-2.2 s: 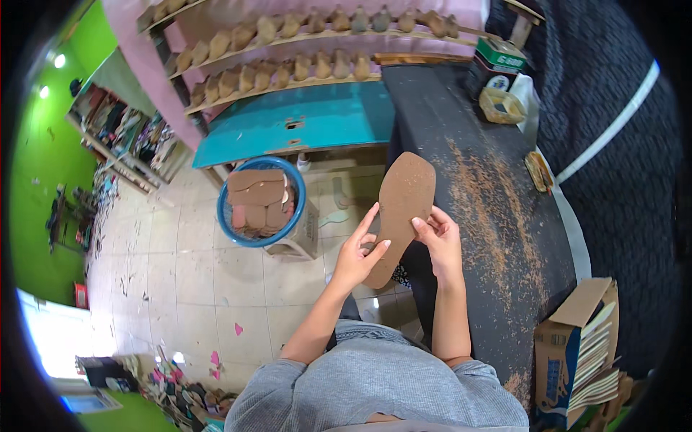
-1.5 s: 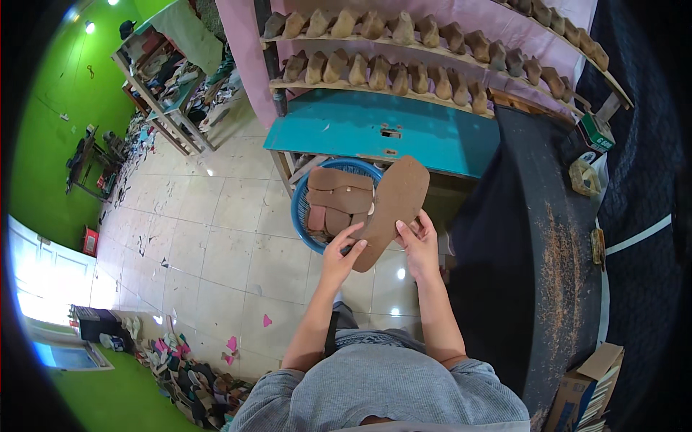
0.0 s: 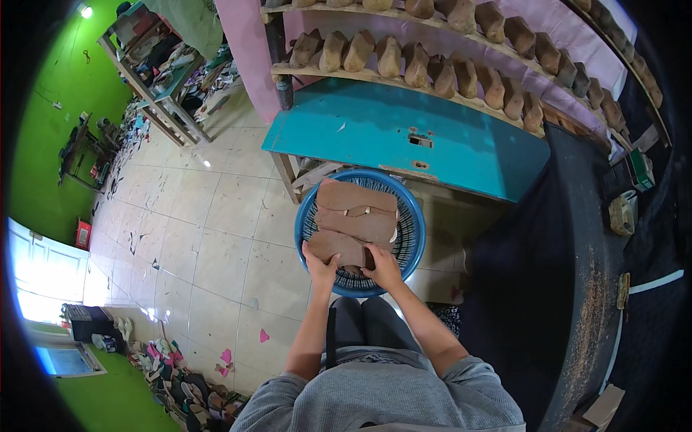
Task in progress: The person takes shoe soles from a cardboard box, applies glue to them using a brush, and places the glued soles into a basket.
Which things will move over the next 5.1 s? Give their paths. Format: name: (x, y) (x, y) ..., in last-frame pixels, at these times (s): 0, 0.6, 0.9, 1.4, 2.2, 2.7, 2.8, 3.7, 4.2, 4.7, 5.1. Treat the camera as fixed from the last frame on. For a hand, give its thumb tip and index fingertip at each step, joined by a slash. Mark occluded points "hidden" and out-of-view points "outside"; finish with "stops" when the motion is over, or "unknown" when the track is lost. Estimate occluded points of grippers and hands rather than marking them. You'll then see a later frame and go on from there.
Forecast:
brown shoe sole: (338, 249) (344, 251) (344, 251) (356, 254) (356, 254) hidden hidden hidden hidden hidden hidden
brown shoe sole: hidden hidden hidden hidden hidden hidden hidden (600, 416) (599, 426) hidden (622, 395)
left hand: (337, 253)/(308, 238) (340, 257)/(320, 243) (332, 253)/(323, 244) (368, 252)/(368, 246) (525, 419)/(527, 416) outside outside (584, 423)/(590, 416) (593, 425)/(602, 419) unknown
right hand: (364, 269)/(369, 245) (361, 267)/(361, 244) (364, 264)/(367, 245) (402, 277)/(409, 273) outside outside outside unknown

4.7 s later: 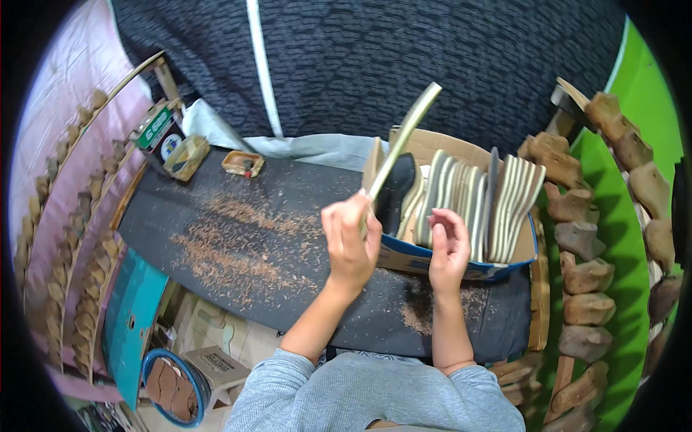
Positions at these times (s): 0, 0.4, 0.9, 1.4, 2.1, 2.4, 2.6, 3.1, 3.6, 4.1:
brown shoe sole: (397, 151) (319, 187) (254, 184) (227, 204) (203, 205) (205, 206) (202, 205) (197, 201) (192, 200) (188, 202)
glue brush with red-tipped handle: (248, 167) (248, 167) (248, 167) (248, 167) (248, 167) (246, 166) (243, 165) (190, 163) (165, 170) (161, 174)
left hand: (369, 212)/(363, 195) (321, 249)/(310, 239) (221, 231)/(209, 222) (217, 227)/(213, 215) (196, 207)/(205, 203) (193, 207)/(209, 202) (188, 208)/(208, 200) (180, 204)/(201, 195) (173, 205)/(197, 193) (174, 204)/(194, 193)
right hand: (429, 226)/(434, 208) (319, 222)/(337, 196) (257, 212)/(264, 190) (236, 229)/(239, 210) (253, 189)/(261, 169) (254, 175)/(260, 164) (252, 171)/(252, 162) (214, 178)/(202, 161) (186, 193)/(175, 171) (186, 189)/(175, 172)

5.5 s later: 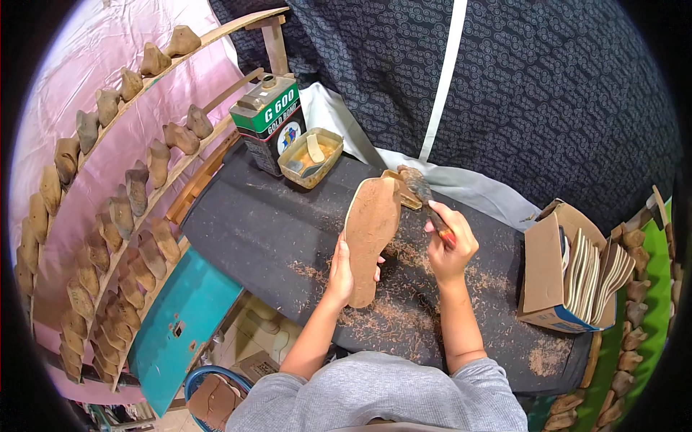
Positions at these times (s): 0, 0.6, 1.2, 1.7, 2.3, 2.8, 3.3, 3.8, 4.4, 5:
brown shoe sole: (368, 239) (365, 239) (361, 236) (358, 233) (361, 237) (355, 237) stops
glue brush with red-tipped handle: (426, 205) (418, 214) (419, 213) (421, 220) (420, 217) (402, 234) (424, 194) (420, 196) (411, 231) (402, 234)
left hand: (341, 239)/(358, 224) (337, 240)/(355, 224) (333, 241)/(352, 225) (330, 238)/(349, 221) (333, 239)/(354, 228) (328, 239)/(350, 228) (321, 240)/(339, 227) stops
right hand: (429, 225)/(431, 203) (423, 230)/(426, 212) (429, 231)/(427, 211) (425, 232)/(428, 215) (418, 235)/(425, 217) (408, 248)/(404, 230) (434, 205)/(429, 190) (430, 207)/(425, 191) (414, 239)/(414, 226) (410, 248)/(408, 230)

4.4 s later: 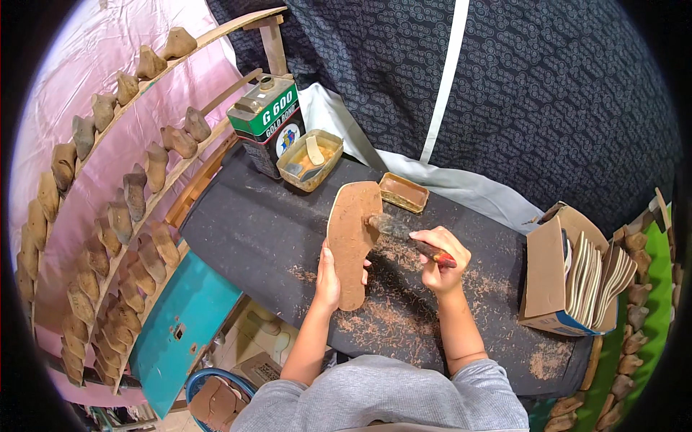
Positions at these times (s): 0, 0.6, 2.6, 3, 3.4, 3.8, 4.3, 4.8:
brown shoe sole: (351, 243) (351, 240) (367, 237) (361, 232) (353, 227) (345, 226) stops
glue brush with red-tipped handle: (412, 239) (403, 241) (384, 266) (388, 268) (382, 274) (396, 261) (392, 267) (391, 271)
left hand: (323, 246)/(342, 230) (321, 244)/(343, 230) (332, 244)/(344, 227) (333, 239)/(345, 218) (323, 234)/(343, 218) (315, 231)/(349, 223) (309, 231)/(348, 223) (308, 230)/(347, 224)
right hand: (415, 246)/(415, 233) (411, 255)/(409, 237) (388, 275)/(382, 258) (395, 280)/(387, 261) (393, 284)/(387, 266) (400, 273)/(399, 258) (396, 278)/(393, 266) (395, 280)/(396, 269)

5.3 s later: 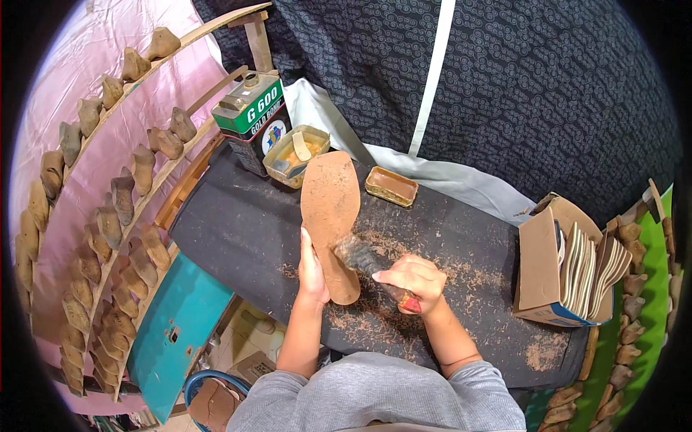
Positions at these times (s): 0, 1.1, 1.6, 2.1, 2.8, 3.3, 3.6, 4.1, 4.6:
brown shoe sole: (330, 225) (331, 213) (322, 208) (322, 210) (316, 206) (319, 208) (322, 209) (310, 204) (304, 211)
glue brush with red-tipped handle: (377, 272) (365, 263) (361, 268) (358, 268) (362, 283) (369, 279) (372, 272) (358, 281) (400, 227)
left hand: (293, 230)/(328, 218) (297, 222)/(331, 211) (293, 218)/(329, 207) (294, 219)/(331, 210) (289, 214)/(326, 206) (289, 216)/(324, 205) (289, 215)/(324, 203) (283, 214)/(319, 205) (277, 221)/(310, 209)
right hand: (382, 281)/(380, 270) (369, 278)/(368, 263) (366, 285)/(363, 270) (365, 285)/(363, 270) (366, 294)/(362, 279) (373, 290)/(370, 277) (375, 286)/(374, 272) (365, 295)/(359, 283) (415, 243)/(404, 227)

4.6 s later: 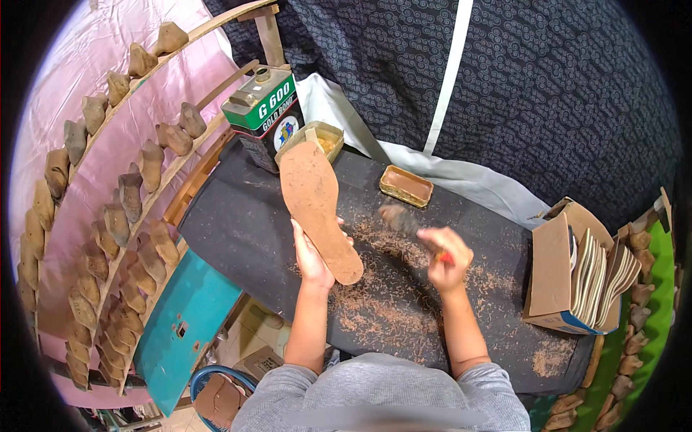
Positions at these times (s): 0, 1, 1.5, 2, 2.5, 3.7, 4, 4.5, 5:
brown shoe sole: (318, 212) (329, 217) (314, 194) (312, 198) (316, 197) (305, 202) stops
glue brush with red-tipped handle: (416, 231) (423, 196) (390, 269) (377, 285) (376, 294) (388, 308) (408, 296) (401, 282) (392, 289)
left hand: (290, 222)/(325, 210) (303, 222)/(339, 215) (286, 201)/(325, 190) (286, 208)/(327, 195) (288, 208)/(331, 197) (276, 210)/(314, 192) (274, 209)/(309, 192) (283, 207)/(322, 195) (282, 209)/(322, 198)
right hand: (431, 249)/(420, 232) (434, 202)/(427, 188) (394, 279)/(393, 266) (381, 301)/(380, 287) (384, 310)/(382, 297) (396, 321)/(390, 310) (412, 309)/(407, 294) (404, 303)/(403, 285) (397, 303)/(396, 293)

